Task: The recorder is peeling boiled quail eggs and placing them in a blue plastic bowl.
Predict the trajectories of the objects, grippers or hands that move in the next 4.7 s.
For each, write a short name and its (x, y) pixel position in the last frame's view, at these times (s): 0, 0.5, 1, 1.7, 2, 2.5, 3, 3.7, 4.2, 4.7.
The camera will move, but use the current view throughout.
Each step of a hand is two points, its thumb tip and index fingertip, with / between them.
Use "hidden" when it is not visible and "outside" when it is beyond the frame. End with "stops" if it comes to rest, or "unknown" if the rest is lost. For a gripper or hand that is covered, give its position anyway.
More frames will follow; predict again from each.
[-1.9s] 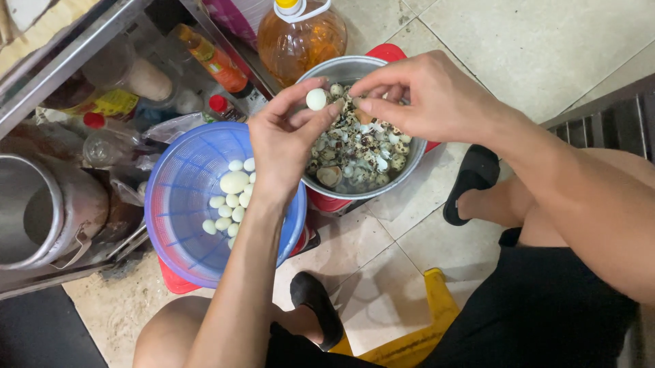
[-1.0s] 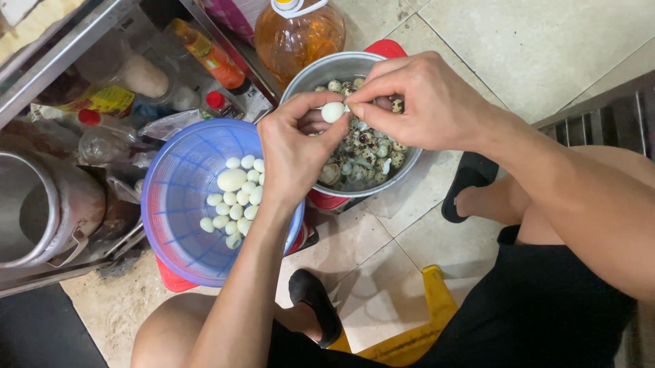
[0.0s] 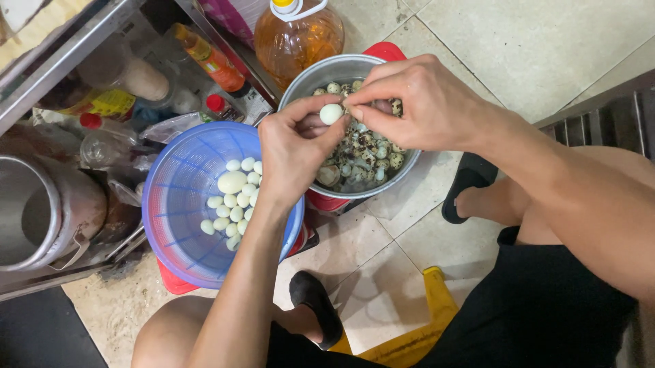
quail egg: (332, 113) (334, 115) (329, 107) (319, 105) (325, 105) (329, 112) (330, 110) (319, 99) (301, 94) (328, 110)
left hand: (343, 121)/(337, 100) (347, 122)/(343, 103) (342, 118)/(334, 88) (335, 116)/(324, 84) (340, 114)/(330, 84) (341, 118)/(335, 99) (344, 121)/(339, 93) (330, 115)/(322, 76) (303, 100)/(303, 68) (342, 117)/(335, 91)
right hand: (360, 114)/(352, 102) (360, 117)/(355, 106) (366, 106)/(359, 93) (361, 107)/(351, 93) (353, 115)/(346, 97) (358, 115)/(350, 103) (359, 113)/(354, 101) (369, 95)/(364, 84) (380, 84)/(379, 74) (355, 116)/(349, 99)

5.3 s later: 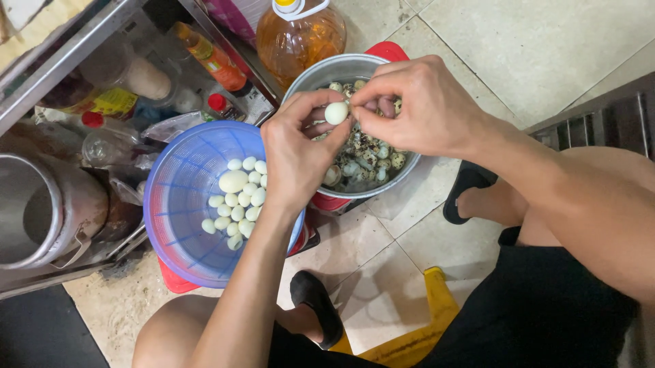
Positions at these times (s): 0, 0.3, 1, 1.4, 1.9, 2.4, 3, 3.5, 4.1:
quail egg: (337, 112) (334, 108) (317, 95) (335, 104) (334, 103) (354, 156) (355, 144) (257, 200) hidden
left hand: (349, 119)/(340, 95) (347, 121)/(340, 91) (314, 106)/(305, 61) (337, 120)/(329, 67) (318, 99)/(330, 69) (359, 159)/(358, 144) (352, 148)/(347, 125) (248, 192)/(238, 186) (347, 127)/(332, 118)
right hand: (358, 114)/(355, 104) (364, 107)/(356, 100) (369, 109)/(366, 104) (364, 111)/(357, 101) (366, 108)/(354, 105) (390, 151)/(380, 140) (381, 138)/(377, 132) (378, 177)/(380, 169) (359, 148)/(363, 123)

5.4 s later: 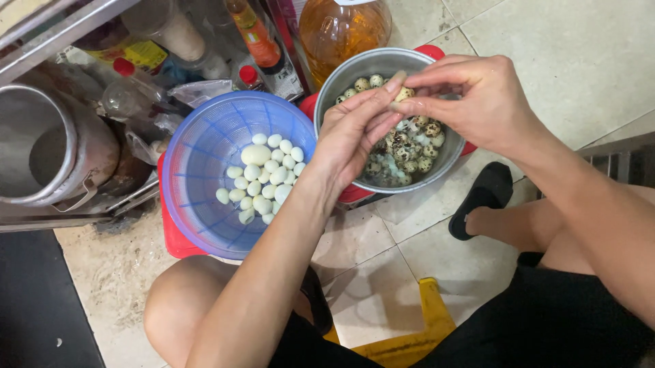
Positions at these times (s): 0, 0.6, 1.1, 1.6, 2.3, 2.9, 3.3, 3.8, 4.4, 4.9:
quail egg: (403, 95) (391, 95) (387, 98) (388, 99) (393, 103) (391, 104) (394, 103) (397, 98) stops
left hand: (386, 94)/(398, 85) (380, 77)/(392, 91) (377, 80)/(381, 105) (377, 81)/(381, 102) (385, 83)/(386, 106) (384, 85)/(384, 108) (383, 88)/(391, 97) (383, 94)/(387, 83) (387, 105)/(393, 84) (382, 98)/(384, 85)
right hand: (403, 105)/(406, 83) (413, 82)/(406, 79) (414, 100)/(407, 88) (423, 91)/(417, 81) (421, 96)/(418, 87) (420, 103)/(415, 93) (429, 92)/(422, 83) (421, 104)/(417, 91) (431, 96)/(427, 88) (419, 107)/(415, 94)

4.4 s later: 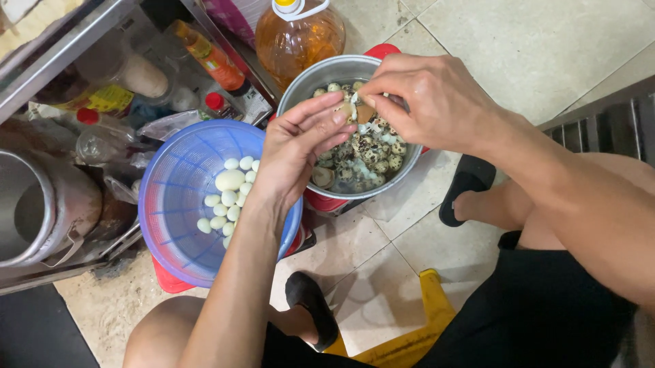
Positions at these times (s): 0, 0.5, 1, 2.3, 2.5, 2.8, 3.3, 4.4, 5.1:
quail egg: (344, 110) (345, 109) (344, 111) (347, 114) (344, 115) (331, 117) (337, 112) (338, 116) (335, 119)
left hand: (334, 117)/(339, 95) (330, 110)/(332, 96) (330, 116)/(336, 98) (327, 106)/(337, 88) (326, 110)/(335, 96) (314, 104)/(330, 93) (350, 121)/(341, 93) stops
right hand: (373, 103)/(369, 94) (363, 116)/(358, 103) (373, 103)/(368, 95) (362, 106)/(359, 96) (365, 96)/(364, 91) (369, 105)/(375, 96) (359, 118)/(354, 101) (365, 114)/(359, 107) (359, 124)/(355, 116)

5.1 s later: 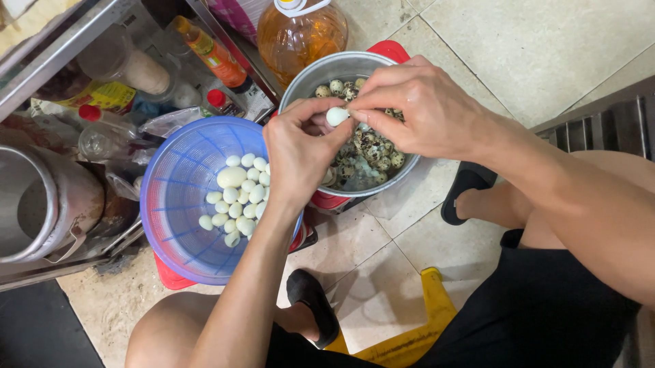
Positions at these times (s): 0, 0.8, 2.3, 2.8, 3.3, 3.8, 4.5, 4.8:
quail egg: (338, 117) (332, 106) (334, 108) (336, 110) (325, 104) (329, 108) (335, 113) (329, 105)
left hand: (350, 122)/(340, 103) (347, 121)/(338, 87) (346, 116)/(340, 91) (349, 120)/(343, 98) (341, 117)/(330, 81) (346, 115)/(338, 93) (350, 119)/(343, 105) (344, 121)/(336, 89)
right hand: (362, 121)/(357, 113) (368, 103)/(366, 94) (358, 116)/(353, 103) (362, 111)/(358, 101) (374, 91)/(370, 86) (355, 117)/(350, 99) (363, 116)/(359, 109) (370, 103)/(367, 96)

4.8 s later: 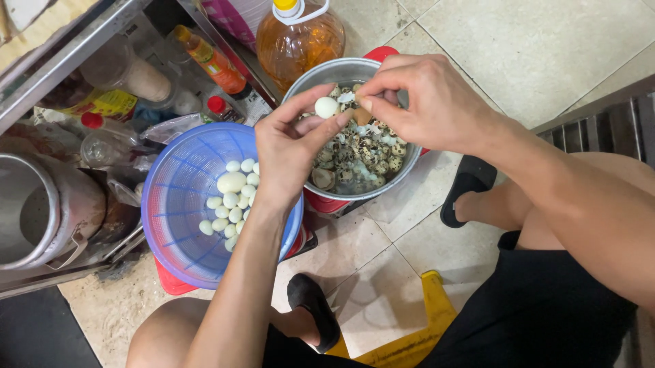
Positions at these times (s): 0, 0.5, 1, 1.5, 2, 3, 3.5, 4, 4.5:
quail egg: (326, 107) (326, 106) (332, 116) (332, 112) (333, 104) (329, 107) (333, 107) (322, 112) (285, 135)
left hand: (342, 123)/(334, 92) (340, 116)/(332, 87) (345, 120)/(340, 104) (346, 120)/(343, 97) (330, 110)/(326, 80) (332, 115)/(317, 65) (336, 115)/(321, 65) (318, 104)/(324, 67) (350, 185)/(366, 159)
right hand: (367, 105)/(364, 99) (356, 114)/(350, 98) (359, 120)/(350, 107) (361, 108)/(357, 104) (360, 98)/(351, 94) (353, 119)/(350, 110) (357, 121)/(350, 109) (357, 116)/(352, 112) (382, 159)/(384, 155)

